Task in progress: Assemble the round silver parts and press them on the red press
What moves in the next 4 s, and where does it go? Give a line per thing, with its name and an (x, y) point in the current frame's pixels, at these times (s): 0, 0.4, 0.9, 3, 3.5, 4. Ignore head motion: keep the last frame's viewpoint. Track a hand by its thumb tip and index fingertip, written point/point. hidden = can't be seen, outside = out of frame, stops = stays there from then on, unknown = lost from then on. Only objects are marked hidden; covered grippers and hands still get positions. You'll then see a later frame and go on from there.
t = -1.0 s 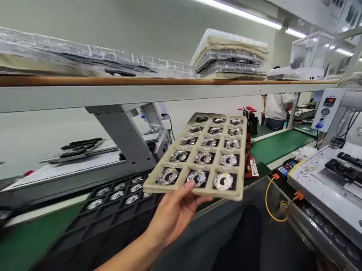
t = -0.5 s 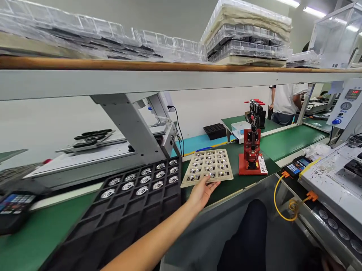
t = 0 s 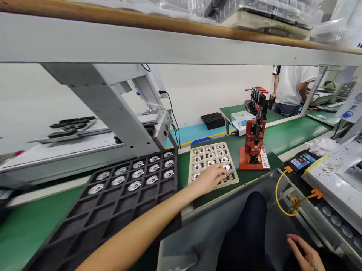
round silver part: (228, 177) (250, 190) outside hidden hidden hidden
round silver part: (211, 185) (203, 198) (190, 224) (190, 224) (216, 190) (279, 204)
left hand: (139, 181)/(140, 182) (154, 178)/(153, 178) (245, 212)/(243, 220) (212, 233)/(215, 229) (129, 186)/(129, 184) (161, 179)/(164, 180)
right hand: (199, 245)/(195, 241) (210, 239)/(203, 238) (237, 215)/(237, 202) unknown

